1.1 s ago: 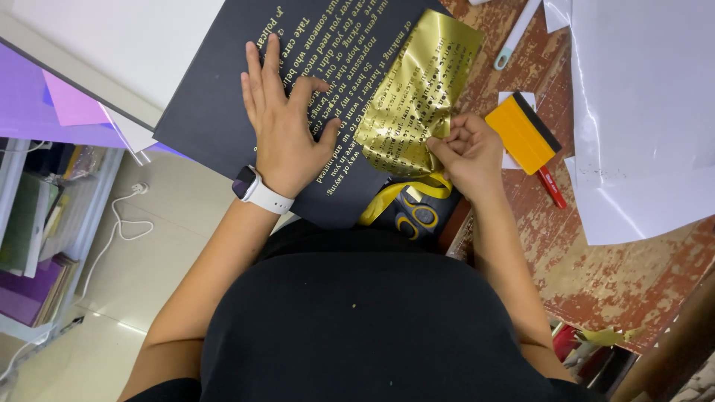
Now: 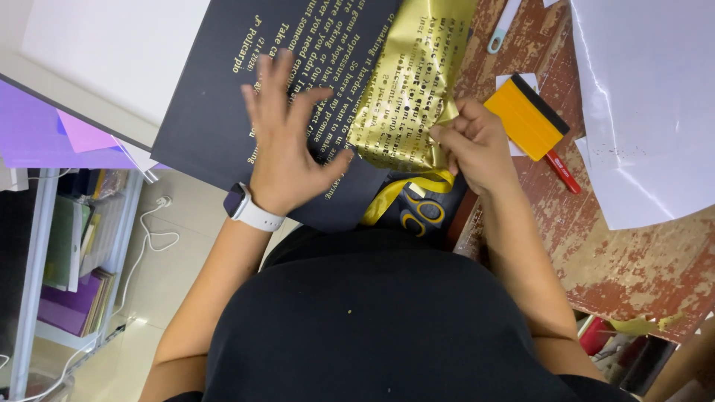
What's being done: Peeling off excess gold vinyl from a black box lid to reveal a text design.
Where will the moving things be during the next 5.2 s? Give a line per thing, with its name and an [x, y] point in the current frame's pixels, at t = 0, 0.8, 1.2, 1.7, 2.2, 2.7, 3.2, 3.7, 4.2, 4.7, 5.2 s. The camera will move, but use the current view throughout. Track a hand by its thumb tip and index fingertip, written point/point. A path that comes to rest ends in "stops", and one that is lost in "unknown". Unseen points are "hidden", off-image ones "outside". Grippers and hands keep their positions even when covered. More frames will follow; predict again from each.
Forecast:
gold vinyl sheet: [413, 89] [346, 68] [349, 70] [359, 69] [358, 68] [348, 68] [347, 66] [346, 64] [347, 67] [345, 67] [392, 76]
left hand: [352, 148]/[331, 95] [286, 98]/[294, 53] [289, 110]/[296, 42] [336, 132]/[316, 31] [330, 127]/[306, 31] [324, 123]/[298, 33] [322, 117]/[303, 40] [318, 118]/[306, 49] [317, 120]/[308, 52] [325, 137]/[307, 46] [385, 178]/[373, 79]
right hand: [431, 130]/[441, 123] [416, 84]/[401, 61] [408, 92]/[394, 88] [365, 129]/[356, 125] [346, 133]/[346, 129] [346, 133]/[345, 134] [344, 137]/[350, 137] [346, 132]/[345, 133] [346, 133]/[353, 137] [352, 134]/[356, 138] [436, 118]/[436, 118]

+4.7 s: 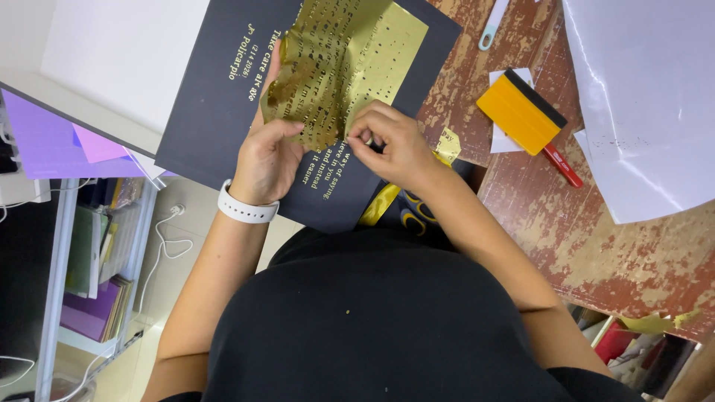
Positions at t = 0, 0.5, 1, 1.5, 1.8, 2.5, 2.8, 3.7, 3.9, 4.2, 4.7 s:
gold vinyl sheet: [335, 71] [377, 77] [331, 70] stops
left hand: [317, 139]/[297, 53] [377, 177]/[358, 81] [299, 125]/[280, 45] [293, 123]/[275, 49] [291, 118]/[278, 63] [293, 118]/[284, 61] [293, 119]/[280, 59] [289, 118]/[284, 62] [287, 117]/[287, 64] [286, 123]/[288, 77] [276, 127]/[289, 97]
right hand: [346, 136]/[349, 140] [424, 117]/[424, 117] [377, 128]/[369, 122] [386, 117]/[374, 113] [390, 125]/[382, 107] [399, 133]/[392, 103] [399, 135]/[394, 100] [411, 115]/[406, 102] [424, 104]/[414, 110] [437, 97]/[420, 114] [458, 79]/[424, 63]

